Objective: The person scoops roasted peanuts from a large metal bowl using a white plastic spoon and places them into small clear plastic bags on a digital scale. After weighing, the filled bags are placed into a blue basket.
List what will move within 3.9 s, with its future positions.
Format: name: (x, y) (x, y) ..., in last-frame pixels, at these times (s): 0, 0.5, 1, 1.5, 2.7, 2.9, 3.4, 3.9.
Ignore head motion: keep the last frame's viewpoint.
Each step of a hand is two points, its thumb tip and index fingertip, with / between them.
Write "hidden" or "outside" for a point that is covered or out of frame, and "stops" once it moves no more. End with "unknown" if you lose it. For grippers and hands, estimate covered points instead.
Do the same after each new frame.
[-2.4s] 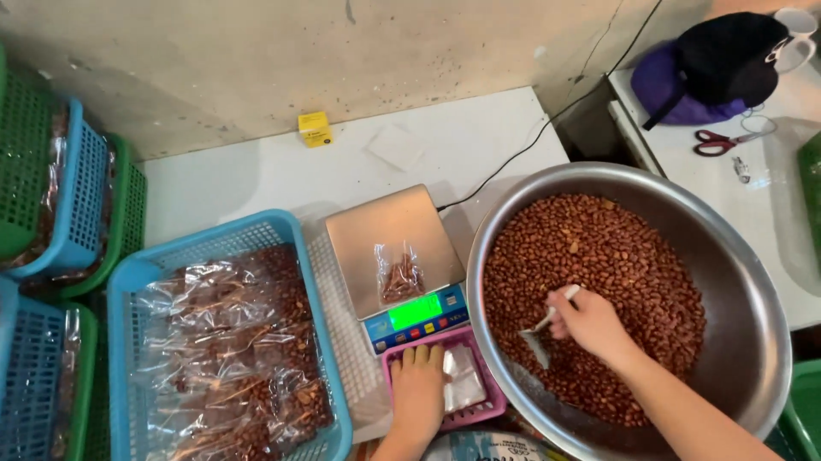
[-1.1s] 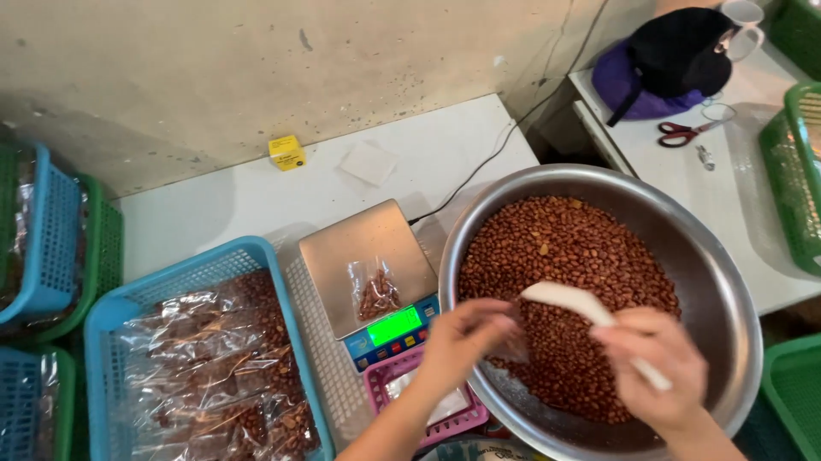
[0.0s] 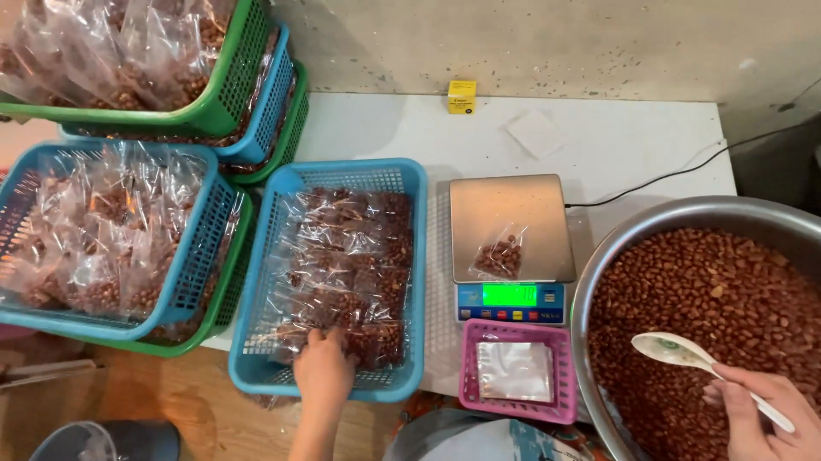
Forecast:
white plastic spoon: (699, 360) (682, 375) (654, 328) (703, 357) (645, 363) (639, 364) (646, 368) (771, 377)
small clear bag of peanuts: (499, 255) (499, 255) (499, 255) (499, 255) (507, 208) (540, 213) (577, 265) (664, 374)
small clear bag of peanuts: hidden hidden hidden (600, 364) (558, 256) stops
left hand: (354, 361)/(341, 343) (489, 346)/(493, 340) (523, 367)/(525, 354) (570, 348)/(563, 349) (508, 213)/(515, 196) (522, 217)/(520, 195) (588, 290)/(574, 244) (657, 399)/(672, 348)
right hand: (727, 370)/(719, 365) (699, 370)/(698, 376) (676, 319)/(654, 322) (751, 360)/(716, 356) (663, 372)/(652, 362) (659, 372)/(646, 364) (677, 369)/(656, 367) (809, 421)/(787, 396)

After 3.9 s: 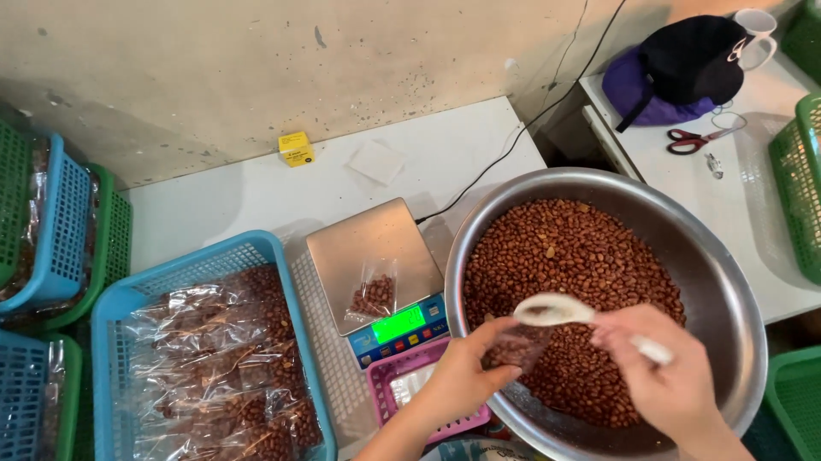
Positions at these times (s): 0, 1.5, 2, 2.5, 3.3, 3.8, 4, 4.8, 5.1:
white plastic spoon: (580, 316) (568, 382) (559, 396) (564, 404) (567, 394) (559, 380) (549, 368) (540, 345) (518, 306)
small clear bag of peanuts: (514, 347) (379, 278) (379, 278) (379, 278) (364, 257) (203, 333) (231, 413) hidden hidden
small clear bag of peanuts: (373, 293) (518, 340) (531, 361) (533, 368) (377, 282) stops
left hand: (517, 372)/(515, 320) (530, 351)/(519, 316) (533, 357)/(547, 347) (536, 339)/(556, 355) (366, 252)/(362, 244) (216, 336)/(205, 330) (228, 422)/(237, 405) (426, 396)/(416, 374) (424, 383)/(423, 374)
right hand: (612, 340)/(593, 327) (572, 370)/(562, 353) (564, 386)/(541, 358) (569, 394)/(544, 360) (575, 382)/(562, 337) (557, 360)/(551, 325) (546, 356)/(540, 335) (540, 335)/(546, 348) (523, 292)/(518, 309)

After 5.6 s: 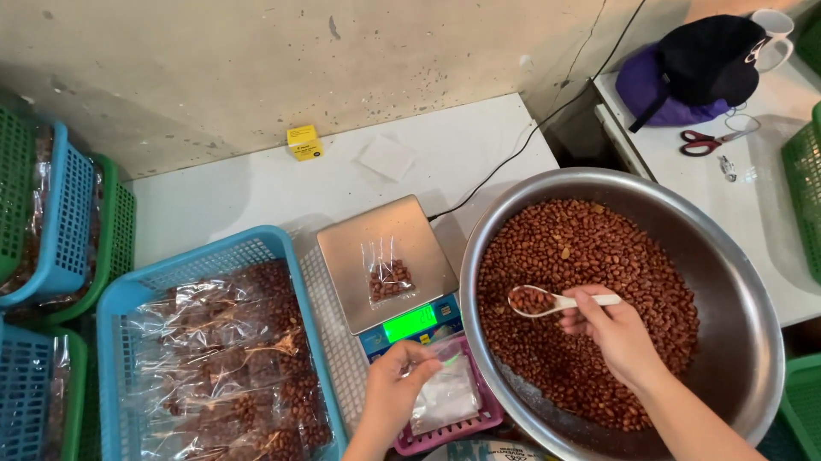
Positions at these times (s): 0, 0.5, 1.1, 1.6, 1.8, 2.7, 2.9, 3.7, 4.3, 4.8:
white plastic spoon: (559, 302) (570, 338) (620, 324) (579, 351) (581, 370) (582, 404) (582, 402) (575, 356) (535, 339) (548, 340)
small clear bag of peanuts: (389, 274) (389, 274) (389, 274) (465, 252) (532, 313) (557, 364) (559, 367) (391, 277) stops
small clear bag of peanuts: (440, 353) (523, 346) (378, 262) (400, 269) (415, 273) (415, 273) (415, 273) (415, 273) (404, 246) (469, 304)
left hand: (438, 361)/(433, 362) (505, 345)/(506, 343) (387, 256)/(379, 249) (443, 267)/(428, 253) (532, 316)/(520, 300) (552, 362)/(579, 345) (562, 344)/(579, 359) (375, 259)/(381, 272) (374, 248)/(382, 237) (466, 320)/(454, 277)
right hand: (581, 296)/(562, 297) (588, 343)/(571, 334) (638, 350)/(634, 337) (585, 365)/(582, 356) (590, 366)/(586, 358) (587, 391)/(561, 362) (589, 392)/(567, 353) (584, 368)/(572, 355) (545, 335)/(535, 332) (564, 330)/(553, 336)

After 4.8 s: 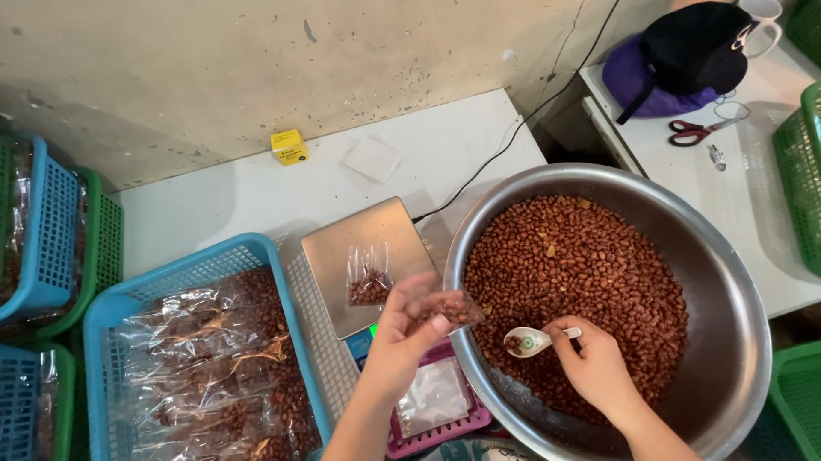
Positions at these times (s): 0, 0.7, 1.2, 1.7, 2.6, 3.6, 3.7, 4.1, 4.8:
white plastic spoon: (538, 339) (583, 321) (603, 317) (569, 339) (550, 325) (526, 298) (533, 302) (569, 326) (606, 313)
small clear bag of peanuts: (368, 280) (368, 280) (368, 280) (345, 259) (251, 455) hidden hidden hidden hidden
small clear bag of peanuts: (448, 310) (491, 342) (525, 366) (443, 322) (354, 275) stops
small clear bag of peanuts: hidden hidden hidden hidden hidden (431, 386) (414, 375) (483, 355) (439, 304)
left hand: (448, 324)/(436, 281) (496, 375)/(494, 315) (518, 364)/(526, 359) (339, 256)/(339, 241) (292, 445)/(261, 442) (424, 387)/(427, 380) (409, 378)/(411, 382) (474, 365)/(465, 360) (438, 289)/(443, 300)
right hand: (554, 329)/(543, 335) (608, 327)/(590, 318) (623, 349)/(615, 333) (588, 355)/(580, 341) (561, 331)/(561, 325) (542, 288)/(528, 295) (555, 291)/(539, 299) (599, 314)/(576, 318) (624, 342)/(614, 331)

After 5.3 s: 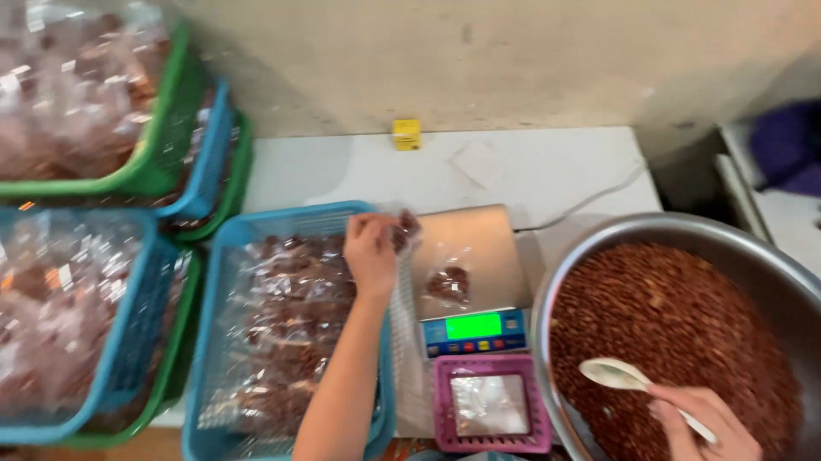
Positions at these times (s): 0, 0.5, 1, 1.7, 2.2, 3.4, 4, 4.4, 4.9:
white plastic spoon: (638, 383) (632, 387) (627, 391) (637, 350) (674, 370) (591, 379) (605, 385) (721, 390) (711, 387)
small clear bag of peanuts: (400, 230) (250, 249) (278, 252) stops
small clear bag of peanuts: (448, 280) (448, 280) (448, 280) (448, 280) (448, 280) (466, 234) (599, 343) (607, 379) (514, 312)
small clear bag of peanuts: hidden hidden hidden (509, 350) (611, 374) (486, 290) stops
left hand: (388, 225)/(393, 222) (267, 244)/(243, 234) (490, 395)/(488, 376) (488, 348)/(491, 346) (593, 380)/(599, 355) (447, 244)/(453, 235) (580, 358)/(590, 337) (592, 415)/(602, 347) (517, 311)/(521, 319)

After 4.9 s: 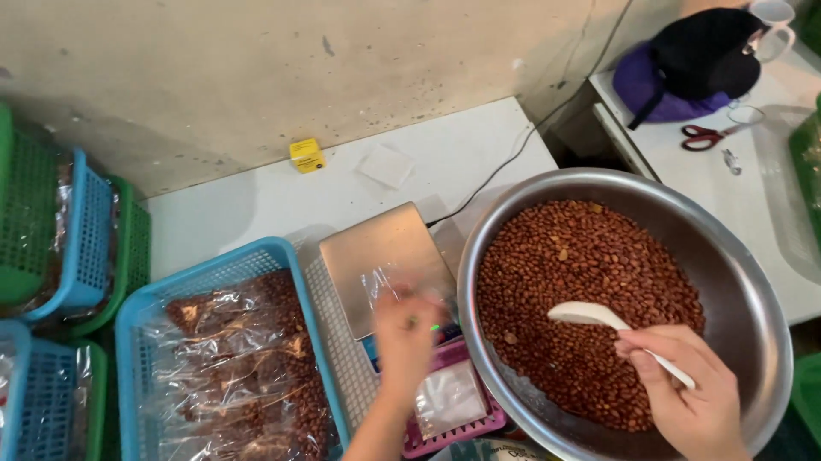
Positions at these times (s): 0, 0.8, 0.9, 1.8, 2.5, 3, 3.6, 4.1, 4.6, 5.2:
white plastic spoon: (613, 323) (526, 340) (522, 339) (545, 349) (595, 330) (584, 340) (586, 323) (567, 350) (535, 286) (575, 311)
small clear bag of peanuts: (426, 307) (394, 302) (389, 301) (389, 301) (389, 301) (336, 263) (186, 308) (200, 305) stops
small clear bag of peanuts: (382, 287) (423, 269) (435, 282) (430, 301) (524, 344) (390, 286) stops
small empty clear bag: hidden hidden hidden hidden hidden hidden hidden hidden (457, 384) (496, 338)
left hand: (439, 302)/(445, 309) (409, 281)/(399, 262) (454, 307)/(419, 264) (452, 321)/(415, 272) (537, 373)/(528, 337) (341, 255)/(345, 247) (221, 297)/(177, 295) (452, 388)/(443, 366) (444, 376)/(443, 364) (480, 340)/(476, 343)
right hand: (633, 354)/(622, 339) (541, 345)/(537, 337) (536, 347)/(531, 336) (565, 338)/(554, 341) (622, 370)/(609, 352) (609, 356)/(595, 343) (599, 314)/(599, 314) (564, 320)/(586, 347) (558, 275)/(541, 280) (613, 300)/(589, 303)

